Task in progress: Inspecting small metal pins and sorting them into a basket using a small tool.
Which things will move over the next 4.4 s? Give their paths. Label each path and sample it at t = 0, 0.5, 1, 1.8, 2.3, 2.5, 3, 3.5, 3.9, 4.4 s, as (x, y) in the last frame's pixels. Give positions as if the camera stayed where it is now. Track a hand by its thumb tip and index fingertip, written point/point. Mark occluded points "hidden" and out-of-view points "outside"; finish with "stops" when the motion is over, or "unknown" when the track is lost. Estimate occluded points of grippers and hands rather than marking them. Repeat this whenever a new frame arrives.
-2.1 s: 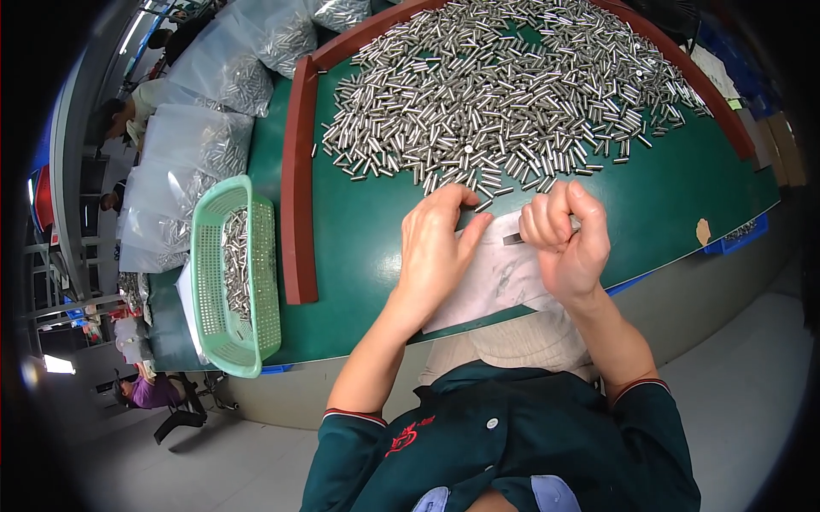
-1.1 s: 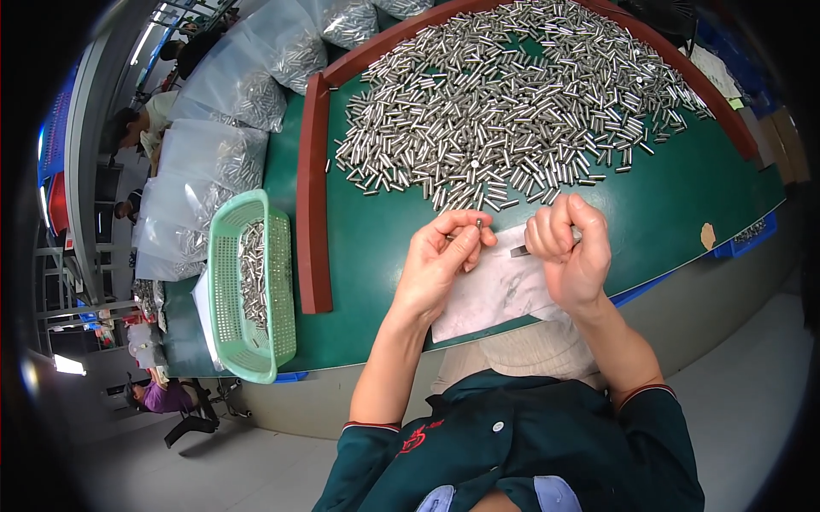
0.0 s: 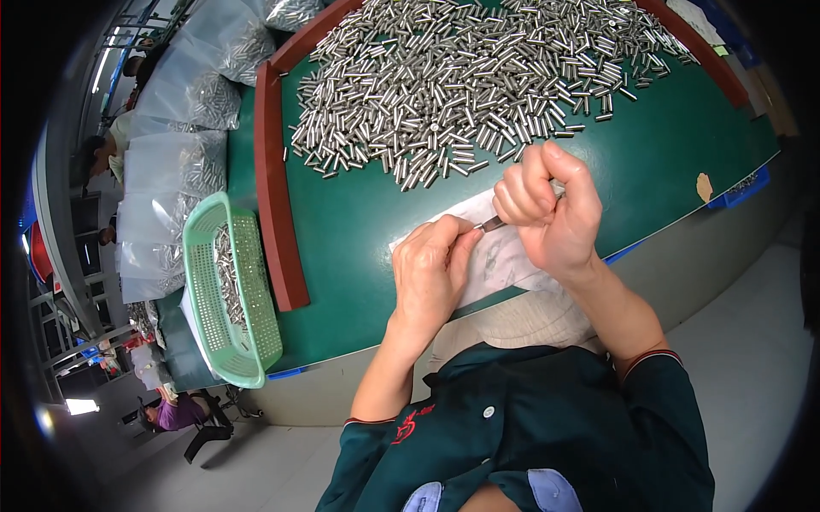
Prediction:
small metal pin: (478, 228) (477, 228) (476, 228) (424, 218) hidden hidden hidden hidden hidden hidden
small metal pin: hidden hidden hidden hidden hidden (434, 185) (434, 193) (443, 199) (476, 228) (477, 228)

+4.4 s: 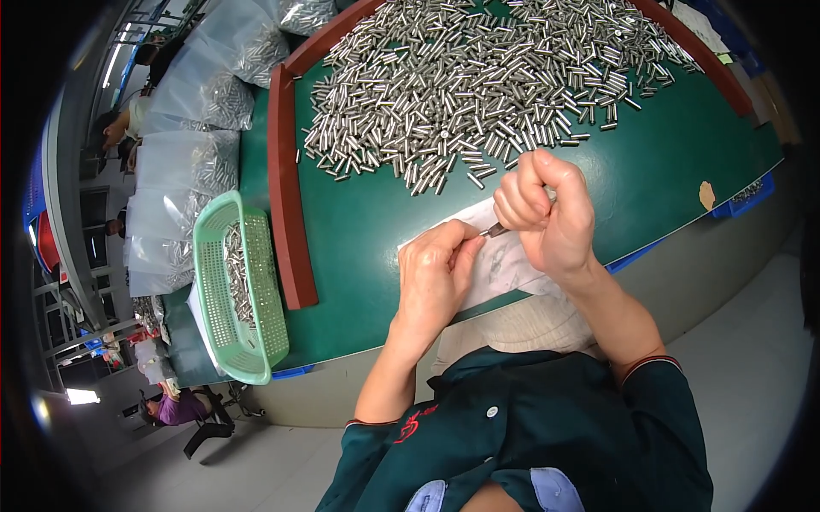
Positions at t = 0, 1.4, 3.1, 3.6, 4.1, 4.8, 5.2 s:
small metal pin: (483, 233) (449, 219) hidden hidden hidden hidden hidden
small metal pin: hidden hidden (462, 224) (482, 234) (481, 234) (468, 229) (457, 234)
left hand: (474, 242)/(465, 243) (436, 213)/(455, 208) (451, 227)/(462, 223) (474, 243)/(464, 241) (474, 242)/(462, 244) (458, 236)/(452, 235) (438, 232)/(425, 251)

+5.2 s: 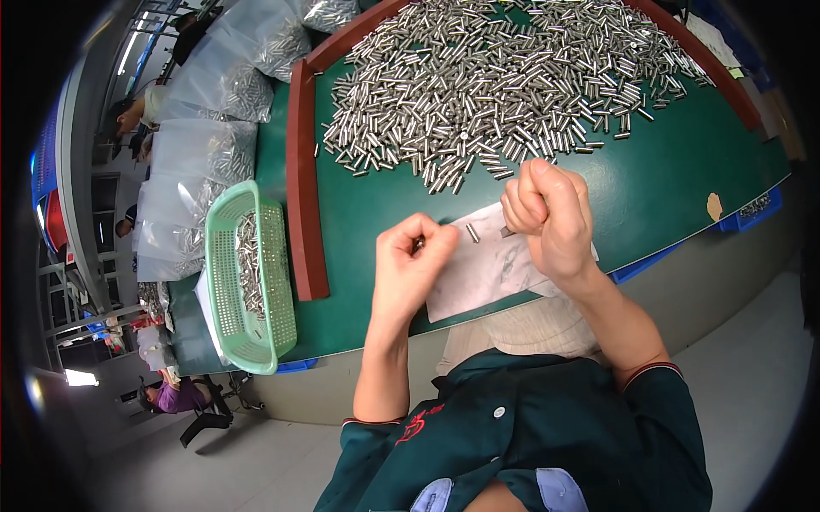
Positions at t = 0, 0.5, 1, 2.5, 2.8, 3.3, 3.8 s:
small metal pin: hidden hidden (435, 189) (491, 236) (492, 236) (493, 236) (456, 229)
left hand: (455, 230)/(441, 248) (410, 222)/(418, 230) (432, 201)/(423, 198) (478, 245)/(473, 242) (478, 245)/(473, 242) (480, 246)/(476, 247) (450, 232)/(448, 231)

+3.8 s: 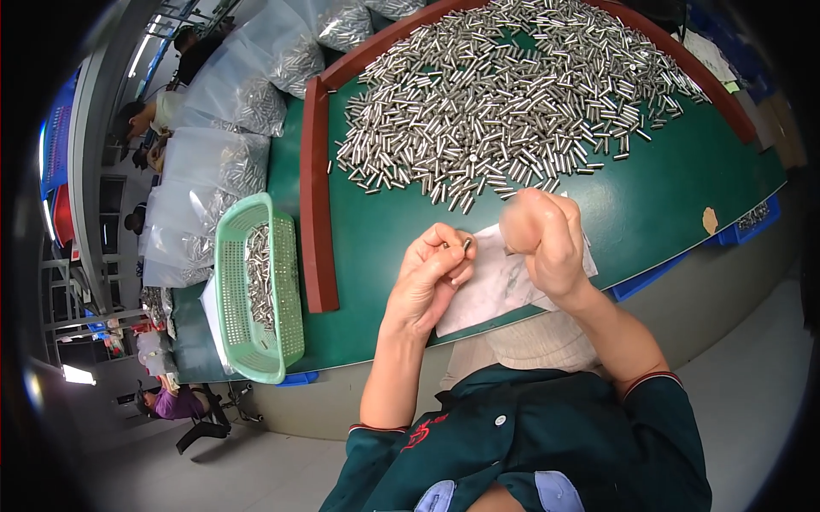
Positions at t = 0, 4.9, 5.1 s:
left hand: (459, 247)/(457, 246) (482, 256)/(475, 252) (483, 259)/(477, 255)
right hand: (525, 195)/(539, 239) (542, 182)/(550, 230) (555, 178)/(559, 229)

